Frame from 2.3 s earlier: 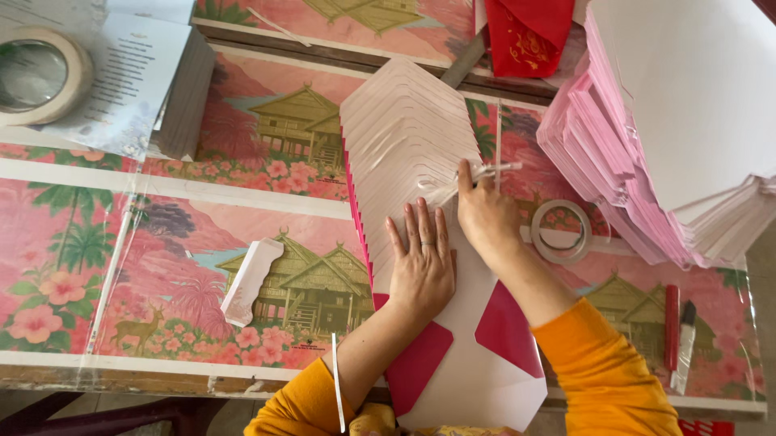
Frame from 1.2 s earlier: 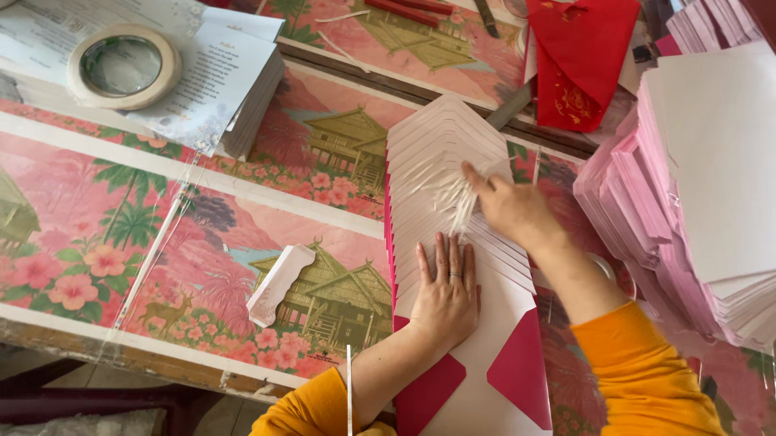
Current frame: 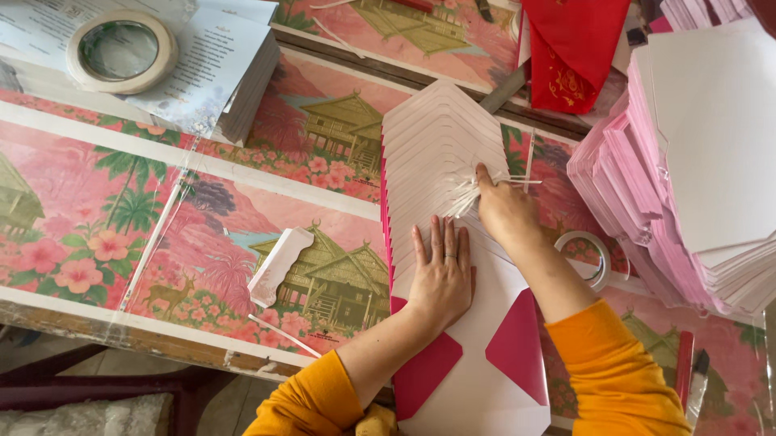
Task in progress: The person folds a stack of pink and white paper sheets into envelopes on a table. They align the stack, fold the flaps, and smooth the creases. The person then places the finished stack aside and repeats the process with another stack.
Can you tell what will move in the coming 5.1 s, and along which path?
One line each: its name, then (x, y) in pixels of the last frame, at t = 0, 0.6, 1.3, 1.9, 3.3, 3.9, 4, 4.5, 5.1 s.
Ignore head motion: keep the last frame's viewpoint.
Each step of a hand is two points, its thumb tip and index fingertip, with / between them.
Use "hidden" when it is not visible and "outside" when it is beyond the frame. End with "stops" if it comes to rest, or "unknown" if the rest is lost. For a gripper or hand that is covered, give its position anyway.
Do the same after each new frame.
bunch of white tape backing strips: (468, 191) (506, 176) (480, 203) (453, 130) outside (702, 364) (685, 349) (684, 339) (684, 339)
dark flat knife: hidden hidden hidden hidden outside (750, 424) (739, 408) outside outside
left hand: (473, 272)/(463, 232) (472, 272)/(464, 232) (473, 276)/(464, 234) (472, 275)/(464, 233) (470, 270)/(470, 231) (478, 283)/(476, 244) (476, 282)/(473, 244) (475, 282)/(468, 241) (475, 286)/(475, 248)
right hand: (488, 200)/(479, 167) (504, 174)/(495, 167) (497, 219)/(487, 185) (485, 126)/(463, 109) outside (708, 413)/outside (707, 403)/(771, 373) (534, 212)/(548, 181) (505, 176)/(520, 168)

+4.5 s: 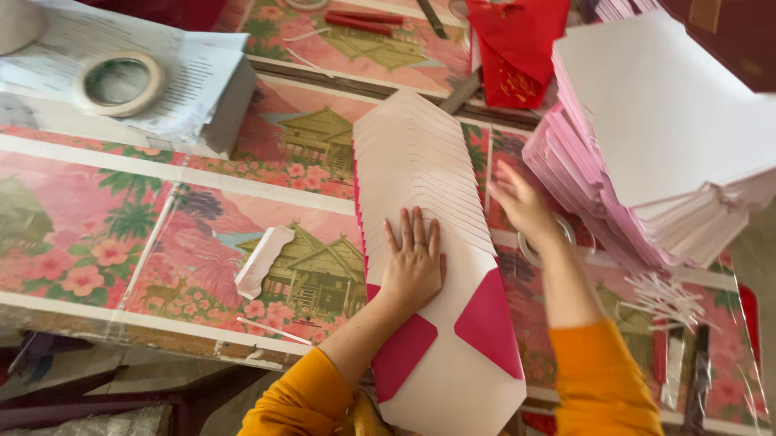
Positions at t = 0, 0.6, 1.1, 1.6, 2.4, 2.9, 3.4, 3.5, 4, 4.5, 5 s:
stack of pink and white envelopes: (434, 260) (444, 255) (411, 293) (398, 295) (401, 292) (400, 292) (397, 289) (395, 291) (398, 293) (392, 289) (399, 286)
left hand: (445, 259)/(436, 222) (447, 265)/(444, 229) (393, 309)/(427, 297) (417, 255)/(425, 215) (247, 278)/(265, 221) (334, 360)/(325, 284) (334, 337)/(327, 282) (306, 308)/(310, 269) (333, 259)/(354, 233) (345, 292)/(353, 291) (305, 281)/(318, 286)
right hand: (491, 188)/(502, 161) (470, 166)/(484, 158) (524, 327)/(518, 349) (350, 361)/(352, 337) (354, 344)/(352, 333) (428, 293)/(428, 269) (364, 303)/(352, 278) (355, 299)/(348, 275) (363, 358)/(346, 329) (425, 280)/(425, 261) (374, 300)/(362, 269)

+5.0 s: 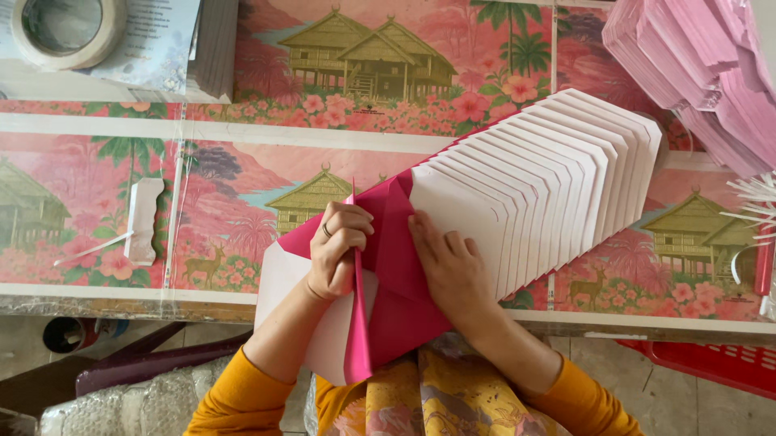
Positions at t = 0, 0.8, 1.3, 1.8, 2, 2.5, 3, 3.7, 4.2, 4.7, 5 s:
left hand: (352, 248)/(367, 249) (429, 253)/(426, 237) (431, 254)/(426, 240) (432, 248)/(444, 218) (440, 255)/(436, 228) (419, 250)/(419, 236) (447, 248)/(449, 217) (435, 234)/(441, 221) (454, 244)/(457, 216) (447, 234)/(458, 202) (445, 237)/(453, 201)
right hand: (430, 251)/(410, 219) (502, 223)/(499, 195) (458, 238)/(451, 229) (444, 253)/(436, 244) (511, 202)/(505, 193) (454, 239)/(437, 210) (530, 199)/(516, 190) (446, 239)/(439, 219) (544, 175)/(519, 174) (463, 237)/(452, 226) (649, 194)/(667, 177)

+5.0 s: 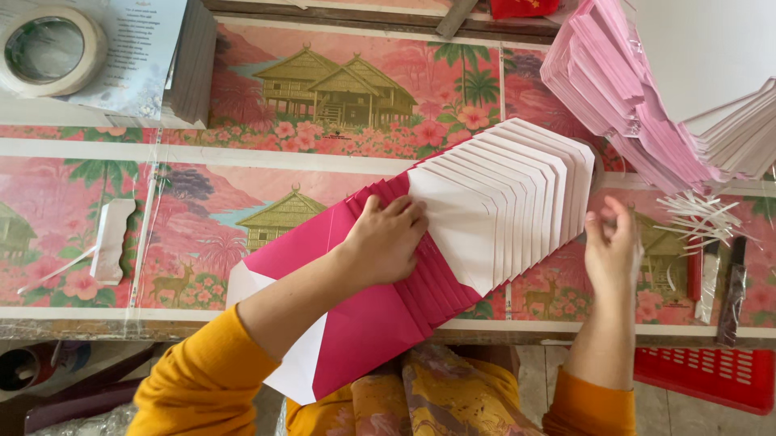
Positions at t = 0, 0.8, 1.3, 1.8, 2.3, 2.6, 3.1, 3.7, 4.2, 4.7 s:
stack of pink and white envelopes: (412, 254) (392, 267) (387, 267) stops
left hand: (413, 254)/(420, 221) (417, 263)/(409, 255) (378, 262)/(379, 260) (427, 261)/(419, 247) (404, 258)/(401, 253) (433, 260)/(435, 239) (420, 264)/(416, 255) (446, 267)/(446, 248) (448, 257)/(439, 250) (451, 246)/(450, 235)
right hand: (592, 213)/(607, 198) (500, 247)/(501, 229) (422, 258)/(408, 234) (497, 234)/(494, 214) (428, 260)/(414, 237) (510, 228)/(506, 218) (447, 258)/(434, 233) (522, 225)/(516, 211) (470, 253)/(456, 231) (461, 259)/(448, 249)

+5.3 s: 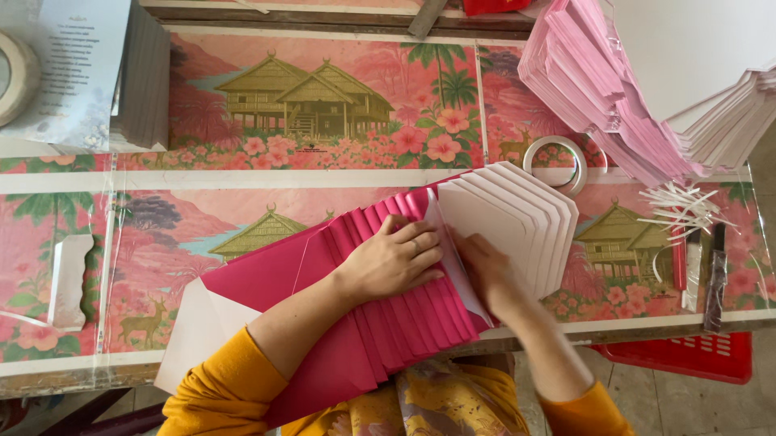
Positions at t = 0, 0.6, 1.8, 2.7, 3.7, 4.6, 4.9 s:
stack of pink and white envelopes: (371, 288) (379, 290) (386, 290) (386, 289) (387, 283) (388, 280) (389, 277)
left hand: (445, 271)/(439, 255) (455, 270)/(454, 249) (471, 265)/(465, 252) (481, 268)/(471, 251) (481, 264)/(467, 259) (498, 258)/(498, 245) (494, 260)/(484, 249)
right hand: (462, 255)/(445, 235) (526, 233)/(519, 224) (518, 251)/(504, 236) (496, 245)/(488, 235) (490, 251)/(481, 226) (590, 223)/(572, 216) (512, 241)/(498, 214)

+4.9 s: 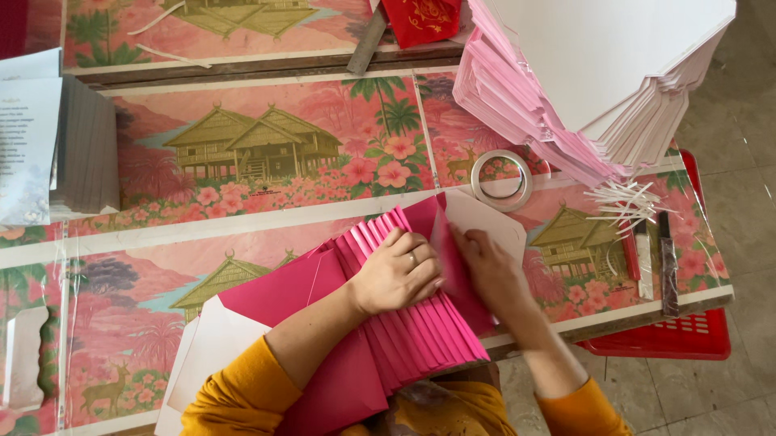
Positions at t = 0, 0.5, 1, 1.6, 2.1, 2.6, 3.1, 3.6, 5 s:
stack of pink and white envelopes: (349, 309) (351, 319) (338, 325) (347, 328) (340, 325) (380, 256) (389, 280) (403, 297) (382, 272)
left hand: (445, 280)/(437, 270) (461, 277)/(463, 250) (463, 283)/(456, 270) (299, 387)/(290, 344) (385, 343)/(385, 297) (315, 300)/(276, 276) (351, 320)/(267, 245) (351, 341)/(338, 299) (333, 308)/(300, 262)
right hand: (470, 256)/(453, 232) (533, 235)/(528, 220) (466, 258)/(454, 241) (486, 251)/(479, 229) (375, 305)/(391, 256) (435, 319)/(450, 294) (434, 301)/(442, 253) (440, 320)/(451, 281) (421, 295)/(454, 290)

